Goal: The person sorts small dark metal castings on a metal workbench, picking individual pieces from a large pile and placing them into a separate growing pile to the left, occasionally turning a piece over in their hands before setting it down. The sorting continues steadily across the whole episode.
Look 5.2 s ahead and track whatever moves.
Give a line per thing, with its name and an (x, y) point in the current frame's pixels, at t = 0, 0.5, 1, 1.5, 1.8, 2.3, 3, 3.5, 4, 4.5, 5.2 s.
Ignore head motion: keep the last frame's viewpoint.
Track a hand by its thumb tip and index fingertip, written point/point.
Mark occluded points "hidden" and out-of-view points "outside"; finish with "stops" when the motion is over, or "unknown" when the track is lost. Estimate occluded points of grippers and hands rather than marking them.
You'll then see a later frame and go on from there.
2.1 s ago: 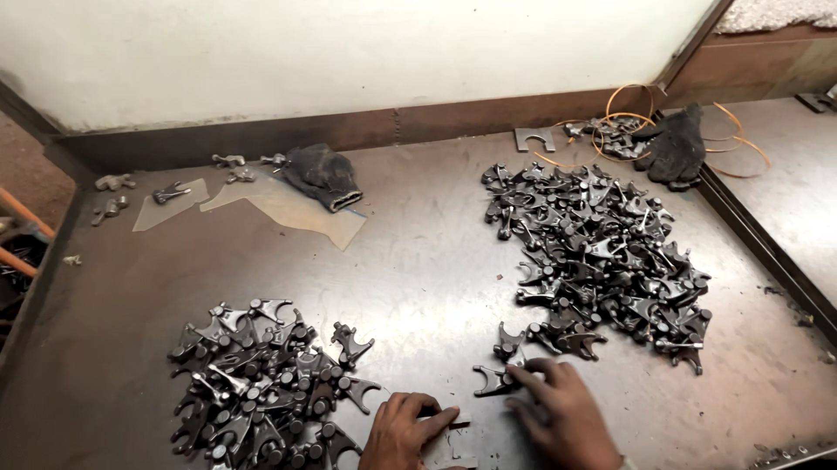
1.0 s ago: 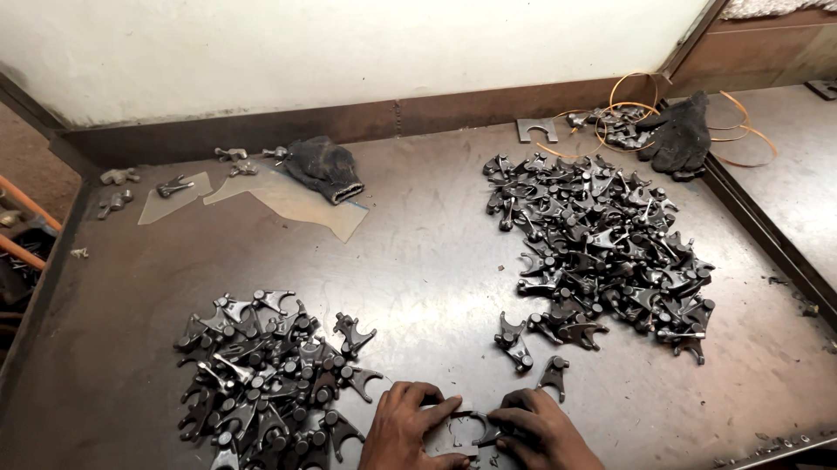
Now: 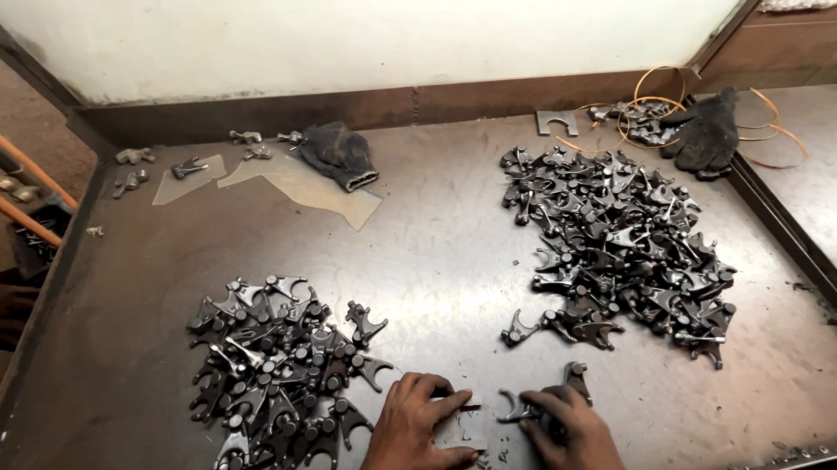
dark forked metal casting: (522, 410) (490, 423) hidden hidden hidden hidden hidden hidden hidden hidden hidden
dark forked metal casting: (575, 379) (575, 379) (582, 387) (531, 418) (487, 423) hidden hidden hidden hidden hidden hidden
dark forked metal casting: (522, 330) (522, 330) (522, 330) (522, 330) (522, 330) (522, 330) (512, 412) (499, 420) (528, 394) hidden hidden
left hand: (469, 459)/(467, 396) (472, 462)/(465, 397) (478, 463)/(466, 397) (477, 461)/(467, 394) (470, 459)/(466, 393) (475, 459)/(464, 394) (474, 457)/(468, 395) (477, 457)/(468, 396) (473, 453)/(465, 397) (459, 412)/(470, 395) (466, 406)/(484, 387)
right hand: (525, 424)/(525, 389) (505, 438)/(497, 401) (603, 397)/(579, 368) (532, 430)/(531, 398) (499, 438)/(494, 403) (532, 367)/(541, 366) (530, 421)/(522, 390) (518, 431)/(517, 407) (531, 406)/(535, 380) (446, 307)/(457, 252) (523, 319)/(526, 298)

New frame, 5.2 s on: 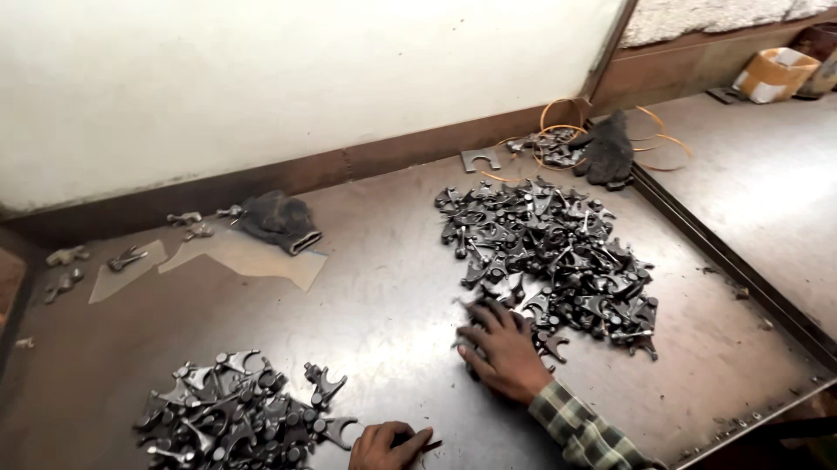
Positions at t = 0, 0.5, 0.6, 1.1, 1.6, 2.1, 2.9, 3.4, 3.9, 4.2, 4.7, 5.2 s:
dark forked metal casting: hidden hidden (471, 405) (445, 444) (481, 444) (465, 459) hidden hidden hidden hidden hidden hidden
dark forked metal casting: hidden (513, 385) (513, 385) (513, 385) (513, 385) (513, 385) (507, 420) (506, 447) (473, 459) (469, 463) hidden hidden
shiny forked metal casting: hidden hidden (526, 381) (526, 381) (526, 381) (526, 381) (526, 381) (526, 381) (526, 381) (526, 381) (526, 381) (517, 416)
left hand: (427, 440)/(441, 418) (428, 445)/(444, 420) (428, 445)/(444, 420) (437, 458)/(441, 427) outside/(435, 432) outside/(436, 437) outside/(437, 436) outside/(440, 438) stops
right hand: (463, 347)/(465, 327) (458, 427)/(471, 398) (456, 441)/(467, 423) (464, 462)/(453, 420) (493, 462)/(487, 438) (480, 469)/(477, 442) (496, 432)/(500, 412) (510, 459)/(507, 424) (484, 468)/(481, 440) outside/(474, 442) (525, 443)/(517, 409) (516, 431)/(519, 411)

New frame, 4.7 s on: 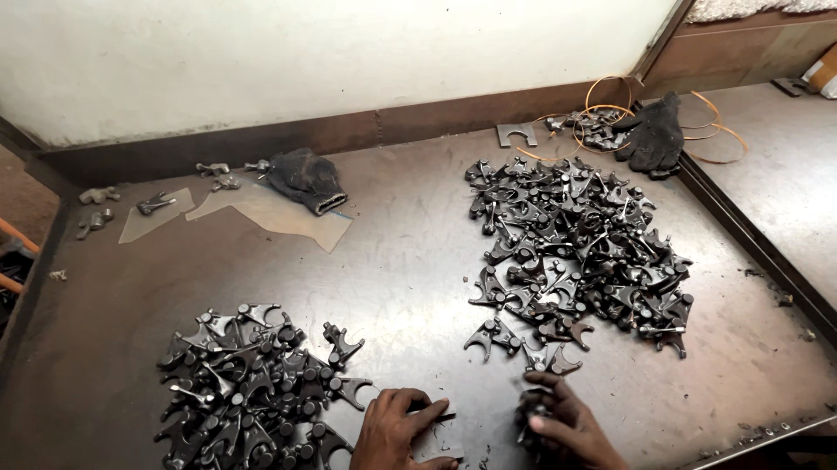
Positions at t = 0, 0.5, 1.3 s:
shiny forked metal casting: (535, 356) (524, 392) (465, 434)
right hand: (529, 419)/(524, 385) (521, 406)/(526, 387) (482, 442)/(474, 411)

